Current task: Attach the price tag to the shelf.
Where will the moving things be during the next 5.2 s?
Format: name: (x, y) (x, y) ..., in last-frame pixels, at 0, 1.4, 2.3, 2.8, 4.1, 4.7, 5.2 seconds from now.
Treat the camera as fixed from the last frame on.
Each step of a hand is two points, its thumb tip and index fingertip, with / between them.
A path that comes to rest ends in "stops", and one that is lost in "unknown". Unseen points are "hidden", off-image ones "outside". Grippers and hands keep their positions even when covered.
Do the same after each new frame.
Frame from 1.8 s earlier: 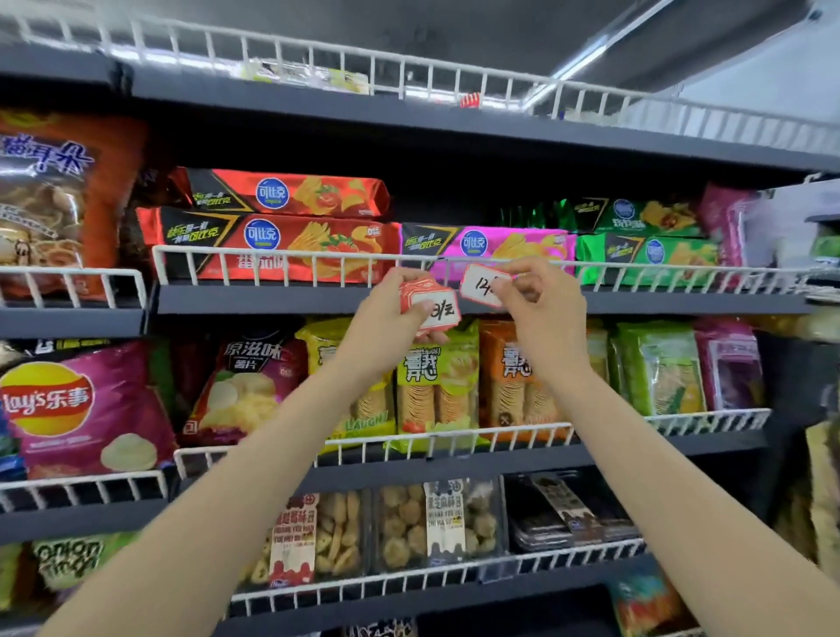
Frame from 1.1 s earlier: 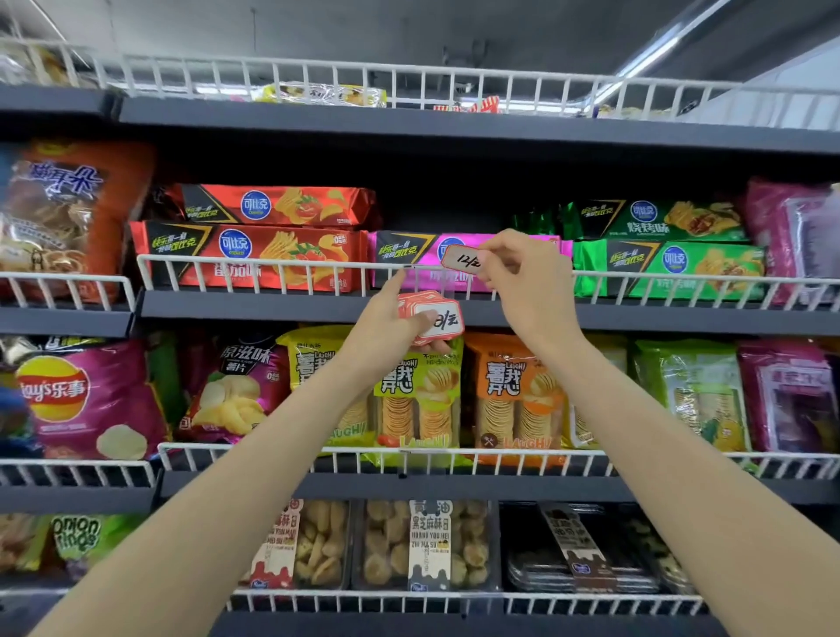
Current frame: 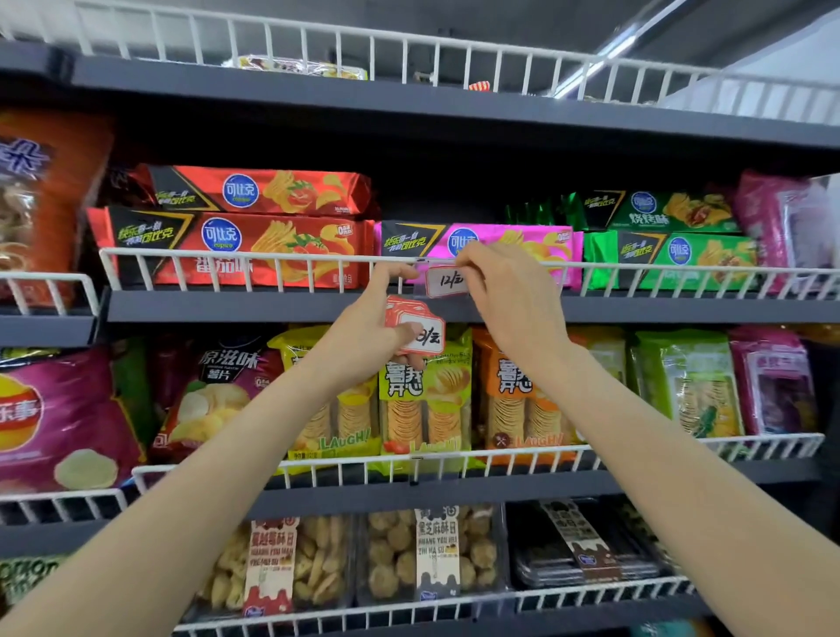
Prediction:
stack of red-edged price tags: (416, 328) (414, 324) (424, 323) (436, 399) (419, 504) (402, 516) (401, 513)
10 yuan price tag: hidden hidden hidden (450, 415) (464, 461) (446, 480) (444, 483)
left hand: (421, 322)/(424, 274) (419, 317)/(422, 267) (427, 313)/(426, 274) (442, 396)/(444, 384) (422, 488)/(414, 460) (399, 498)/(413, 471) (402, 497)/(415, 468)
right hand: (464, 271)/(467, 271) (462, 277)/(466, 266) (461, 313)/(456, 283) (444, 404)/(452, 404) (465, 440)/(456, 438) (466, 469)/(445, 452) (470, 490)/(451, 470)

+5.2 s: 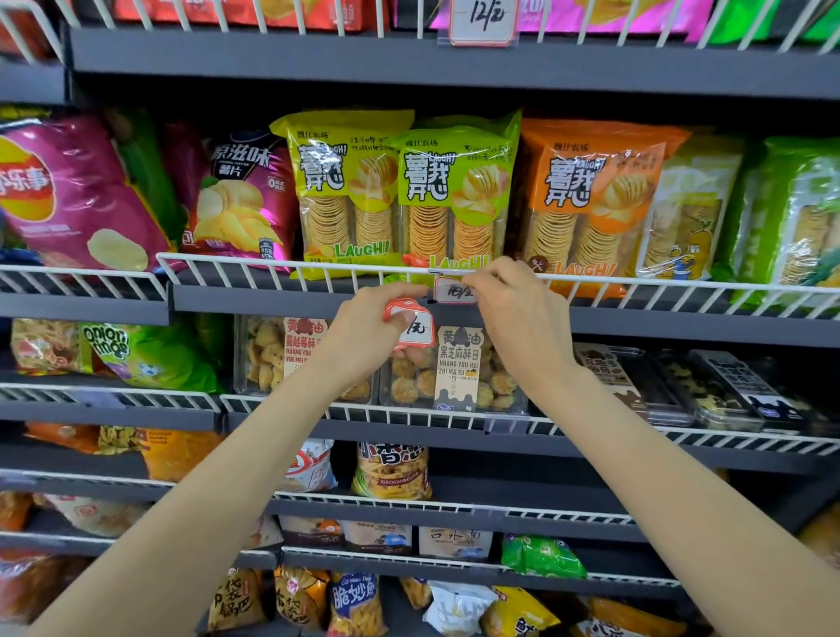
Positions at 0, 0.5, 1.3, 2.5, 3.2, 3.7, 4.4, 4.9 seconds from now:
stack of red-edged price tags: (412, 323) (413, 320) (413, 312) (60, 306) outside outside outside outside
10 yuan price tag: (455, 290) (454, 291) (455, 289) (273, 285) hidden hidden hidden hidden
5 yuan price tag: hidden hidden hidden (57, 313) outside outside outside outside
left hand: (414, 307)/(432, 283) (411, 304)/(433, 284) (411, 292)/(427, 269) (72, 281)/(83, 284) outside outside outside outside
right hand: (492, 313)/(473, 290) (510, 323)/(476, 289) (478, 308)/(460, 285) (108, 304)/(102, 294) outside outside outside outside

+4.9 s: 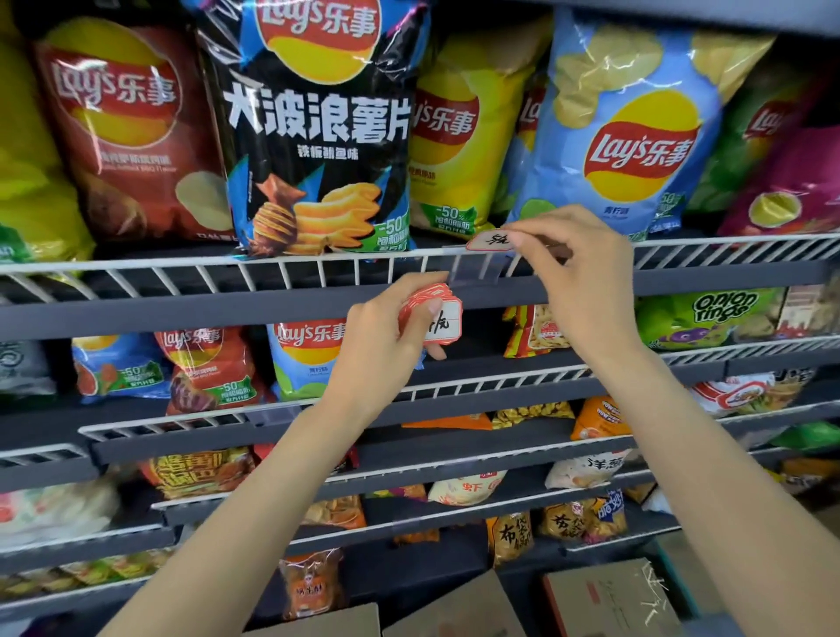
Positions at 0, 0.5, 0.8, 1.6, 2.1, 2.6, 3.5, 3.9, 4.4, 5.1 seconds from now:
stack of red-edged price tags: (436, 315) (436, 308) (436, 304) (437, 308) (437, 310) (437, 312) (418, 315) (369, 324) (102, 308) outside
5 yuan price tag: (492, 240) (470, 260) (472, 268) (469, 270) (466, 271) (463, 270) (463, 271) stops
4 yuan price tag: hidden hidden hidden hidden hidden hidden hidden (384, 333) (139, 319) outside
left hand: (434, 298)/(454, 274) (435, 286)/(447, 278) (434, 284)/(446, 270) (436, 284)/(446, 268) (439, 285)/(450, 262) (438, 286)/(453, 260) (418, 292)/(425, 285) (377, 306)/(391, 303) (105, 289)/(129, 289) outside
right hand: (515, 232)/(503, 223) (492, 249)/(497, 253) (504, 269)/(495, 251) (507, 272)/(501, 260) (486, 289)/(480, 261) (478, 288)/(476, 261) (468, 290)/(459, 258) (389, 319)/(407, 321) (157, 299)/(153, 307) outside

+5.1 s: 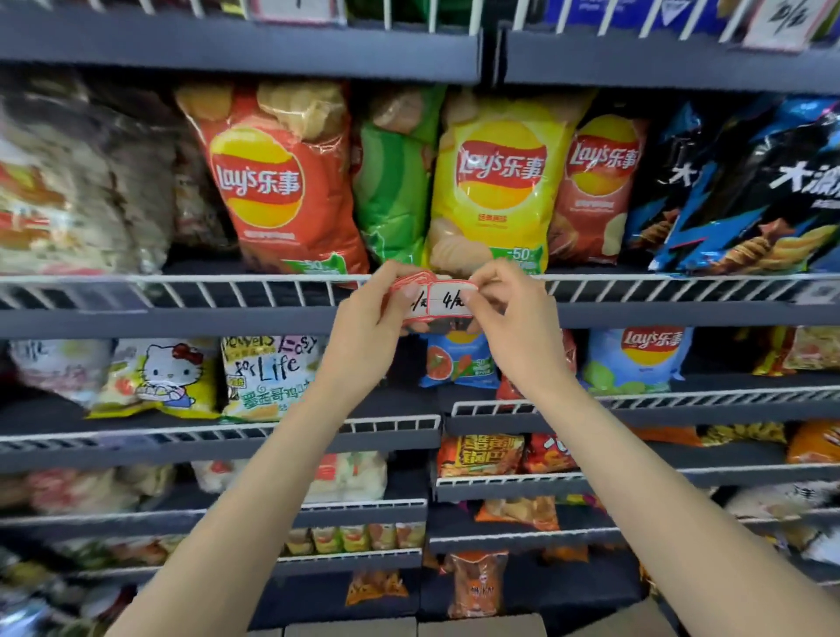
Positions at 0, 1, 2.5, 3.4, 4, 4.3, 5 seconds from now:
stack of red-edged price tags: (412, 298) (55, 310) (66, 331) (45, 346) (34, 334) stops
4 yuan price tag: (453, 298) (127, 277) (119, 282) (119, 266) (120, 293) (126, 300) (128, 300)
left hand: (411, 281)/(429, 280) (43, 295)/(45, 283) (45, 313)/(63, 279) (41, 325)/(50, 298) (37, 316)/(48, 302) (34, 312)/(55, 301) (31, 311)/(56, 300)
right hand: (464, 287)/(469, 289) (115, 270)/(111, 274) (101, 274)/(103, 278) (98, 257)/(103, 262) (135, 301)/(104, 279) (152, 308)/(115, 290) (150, 318)/(124, 302)

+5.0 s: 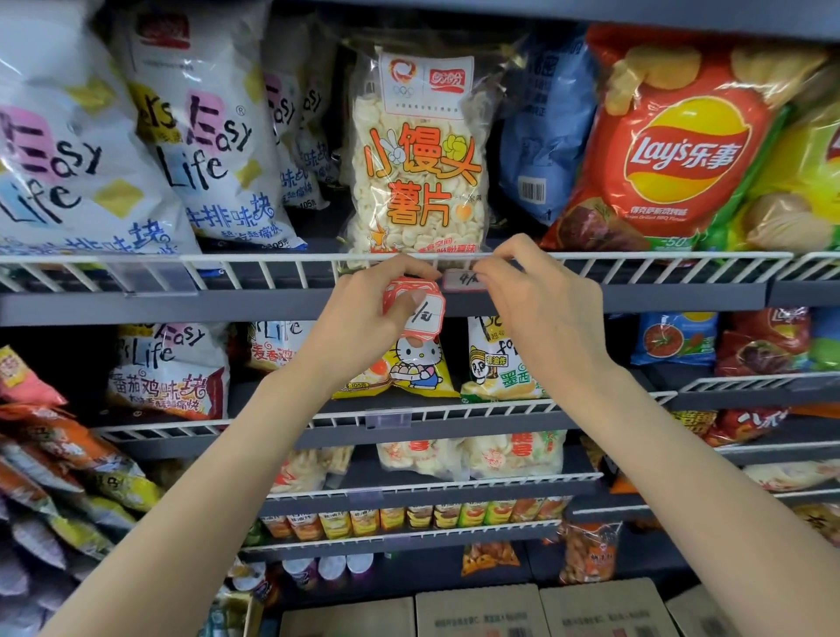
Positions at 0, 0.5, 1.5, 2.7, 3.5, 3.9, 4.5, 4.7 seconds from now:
stack of red-edged price tags: (417, 309) (419, 302) (194, 292) (107, 332) (98, 327) stops
5 yuan price tag: hidden hidden (233, 298) (153, 254) (154, 282) (153, 283) (149, 282) (149, 278)
left hand: (417, 289)/(437, 278) (422, 280)/(435, 263) (216, 273)/(216, 275) (93, 318)/(101, 268) (92, 315)/(108, 274) (94, 312)/(106, 271) (87, 312)/(105, 268) (84, 313)/(102, 263)
right hand: (505, 296)/(493, 280) (505, 305)/(482, 273) (240, 289)/(244, 292) (167, 246)/(159, 240) (185, 282)/(166, 272) (206, 288)/(154, 264) (188, 298)/(148, 268) (191, 307)/(154, 264)

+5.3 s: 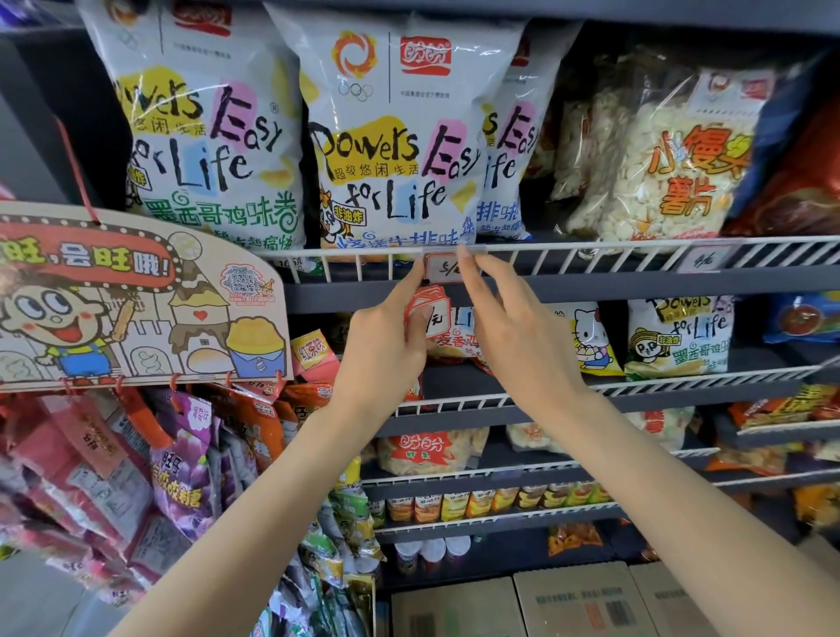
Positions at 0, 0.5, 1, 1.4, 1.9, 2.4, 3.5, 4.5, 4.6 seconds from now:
stack of red-edged price tags: (430, 311) (488, 382) (555, 401) (557, 415) (580, 422) (571, 443) (560, 436) (586, 397) (601, 397)
5 yuan price tag: hidden hidden (575, 404) (594, 386) (589, 381) (579, 391) (568, 398) hidden hidden
left hand: (423, 301)/(422, 248) (489, 372)/(492, 362) (560, 392)/(570, 393) (551, 404)/(542, 413) (570, 406)/(557, 388) (561, 428)/(554, 399) (554, 417)/(551, 392) (579, 384)/(578, 371) (592, 385)/(596, 372)
right hand: (499, 323)/(472, 249) (499, 381)/(495, 349) (574, 397)/(569, 395) (598, 382)/(596, 378) (596, 375)/(587, 372) (592, 382)/(589, 383) (610, 416)/(595, 402) (600, 402)/(587, 391) (624, 384)/(601, 395)

